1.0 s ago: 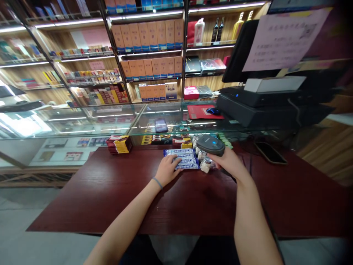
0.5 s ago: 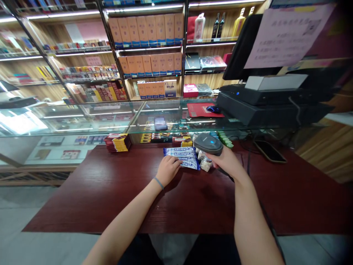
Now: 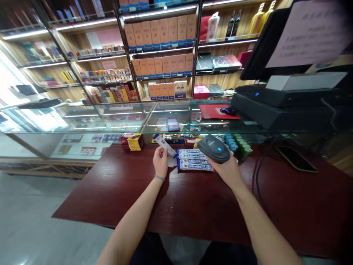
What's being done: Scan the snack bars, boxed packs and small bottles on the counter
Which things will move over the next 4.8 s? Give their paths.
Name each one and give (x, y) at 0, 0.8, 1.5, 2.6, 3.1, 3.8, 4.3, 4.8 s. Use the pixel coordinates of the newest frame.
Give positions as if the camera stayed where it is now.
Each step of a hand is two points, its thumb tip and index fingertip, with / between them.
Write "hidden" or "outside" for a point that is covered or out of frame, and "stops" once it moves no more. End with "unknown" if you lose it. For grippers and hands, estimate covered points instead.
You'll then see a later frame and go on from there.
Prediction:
gray handheld barcode scanner: (214, 149) (188, 171) (192, 166) (196, 166) (204, 158) (221, 176) (199, 165) (192, 167)
blue and white snack bar: (165, 145) (158, 148) (163, 145) (129, 154) stops
left hand: (167, 149)/(166, 148) (159, 148)/(157, 148) (160, 149)/(162, 144) (130, 158)/(131, 153) (135, 157)/(135, 151) (193, 170)/(196, 166) (163, 153)/(164, 151) (157, 155)/(158, 154)
right hand: (206, 157)/(210, 149) (191, 177)/(186, 165) (194, 174)/(192, 163) (195, 173)/(196, 161) (202, 167)/(204, 156) (222, 183)/(225, 174) (199, 173)/(202, 163) (190, 176)/(192, 165)

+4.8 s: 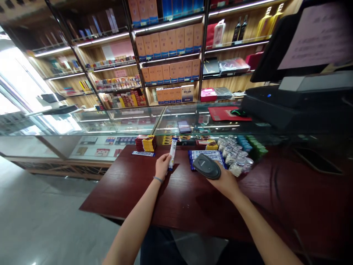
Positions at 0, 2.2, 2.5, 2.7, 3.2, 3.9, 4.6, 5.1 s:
gray handheld barcode scanner: (207, 166) (238, 158) (237, 159) (238, 158) (226, 163) (210, 170) (213, 169) (219, 166)
blue and white snack bar: (173, 153) (142, 156) stops
blue and white snack bar: hidden hidden hidden hidden (187, 155) (179, 158) (144, 160) (140, 160)
left hand: (171, 155)/(172, 154) (205, 163)/(207, 156) (212, 165)/(214, 157) (211, 165)/(215, 160) (186, 154)/(187, 152) (180, 156)/(181, 155) (142, 163)/(146, 161) (140, 164)/(143, 160)
right hand: (206, 175)/(207, 164) (234, 165)/(237, 157) stops

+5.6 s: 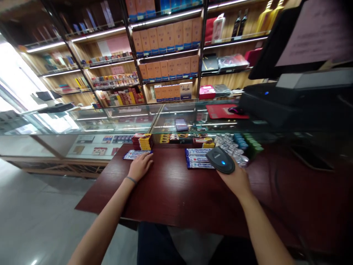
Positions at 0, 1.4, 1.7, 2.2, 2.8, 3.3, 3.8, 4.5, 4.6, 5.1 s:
gray handheld barcode scanner: (221, 160) (232, 158) (230, 159) (207, 169) (210, 167) (212, 167) (212, 167) (224, 160) (227, 161) (232, 159)
blue and white snack bar: hidden hidden (187, 148) (181, 153) (170, 145) (137, 162) (135, 162) stops
left hand: (152, 161)/(154, 154) (204, 162)/(204, 161) (184, 149)/(186, 148) (180, 156)/(182, 155) (167, 150)/(169, 147) (134, 163)/(137, 163) (136, 165)/(136, 160) (168, 161)/(169, 152) (180, 162)/(182, 153) (204, 168)/(205, 164)
right hand: (217, 167)/(222, 158) (228, 165)/(234, 156) (225, 165)/(231, 158) (210, 176)/(210, 167) (210, 173)/(212, 165) (212, 174)/(215, 165) (212, 174)/(215, 166) (222, 167)/(228, 160) (224, 167)/(230, 158) (228, 166)/(236, 157)

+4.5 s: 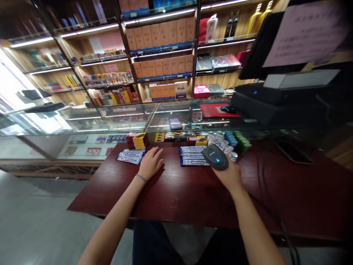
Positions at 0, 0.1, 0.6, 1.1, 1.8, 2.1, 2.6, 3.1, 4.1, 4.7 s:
gray handheld barcode scanner: (215, 157) (217, 157) (222, 155) (212, 159) (201, 165) (202, 164) (202, 165) (203, 165) (209, 160) (222, 155)
blue and white snack bar: hidden hidden hidden (182, 150) (178, 151) (170, 145) (137, 149) (132, 151) stops
left hand: (162, 159)/(163, 150) (174, 160)/(175, 151) (197, 166)/(198, 161) (179, 152)/(181, 152) (177, 151)/(179, 152) (170, 147)/(171, 144) (137, 152)/(140, 150) (132, 152)/(135, 150) (153, 150)/(153, 146) (200, 157)/(202, 149)
right hand: (213, 163)/(218, 157) (214, 163)/(220, 155) (219, 162)/(225, 154) (210, 166)/(216, 157) (203, 171)/(205, 162) (204, 170)/(206, 162) (204, 171)/(205, 162) (205, 172)/(206, 161) (210, 166)/(214, 159) (220, 162)/(227, 155)

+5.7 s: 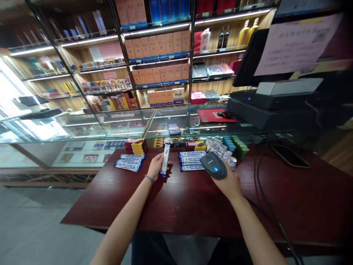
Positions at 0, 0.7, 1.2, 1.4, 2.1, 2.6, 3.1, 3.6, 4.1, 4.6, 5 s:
gray handheld barcode scanner: (213, 166) (197, 177) (197, 176) (198, 177) (199, 177) (203, 173) (218, 164) (221, 163) (217, 165) (202, 174) (203, 173)
blue and white snack bar: (165, 158) (166, 161) (144, 148) (137, 147) (131, 159) stops
blue and white snack bar: hidden hidden hidden hidden hidden hidden hidden hidden (182, 157) (176, 159) (172, 157)
left hand: (166, 155)/(167, 154) (170, 164)/(169, 156) (145, 151)/(144, 147) (136, 152)/(137, 147) (133, 163)/(134, 158) (140, 161)/(139, 152) (185, 162)/(186, 156) (195, 164)/(197, 160) (181, 158)/(182, 156) (178, 162)/(178, 158) (173, 158)/(173, 154)
right hand: (212, 171)/(216, 163) (204, 184)/(199, 174) (203, 182)/(200, 172) (204, 182)/(200, 171) (205, 181)/(201, 171) (207, 176)/(207, 168) (217, 170)/(223, 163) (221, 169)/(226, 163) (216, 170)/(221, 162) (206, 180)/(206, 172) (208, 178)/(206, 168)

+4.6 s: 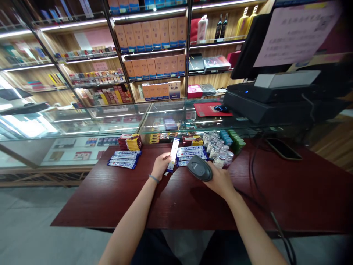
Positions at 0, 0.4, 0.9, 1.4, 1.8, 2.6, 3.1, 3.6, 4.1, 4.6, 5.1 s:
gray handheld barcode scanner: (200, 169) (200, 168) (202, 167) (202, 168) (203, 167) (217, 160) (217, 160) (217, 160) (205, 166) stops
blue and white snack bar: (173, 155) (169, 153) (127, 154) (124, 159) (123, 159) hidden hidden hidden hidden hidden hidden
blue and white snack bar: hidden hidden hidden hidden hidden hidden hidden (193, 161) (179, 149) (178, 150) (156, 144)
left hand: (175, 158)/(175, 154) (170, 154)/(170, 149) (123, 157)/(126, 156) (124, 163)/(126, 160) (129, 164)/(128, 156) (194, 167)/(196, 160) (192, 166)/(194, 160) (193, 166)/(194, 165) (176, 153)/(177, 151) (176, 154)/(176, 152) (150, 151)/(153, 147)
right hand: (204, 174)/(204, 167) (205, 173)/(204, 163) (205, 173)/(205, 163) (205, 173)/(205, 164) (205, 172)/(205, 164) (218, 166)/(222, 159) (217, 167)/(221, 160) (217, 166)/(221, 160) (209, 171)/(209, 161) (207, 171)/(207, 163) (207, 172)/(207, 164)

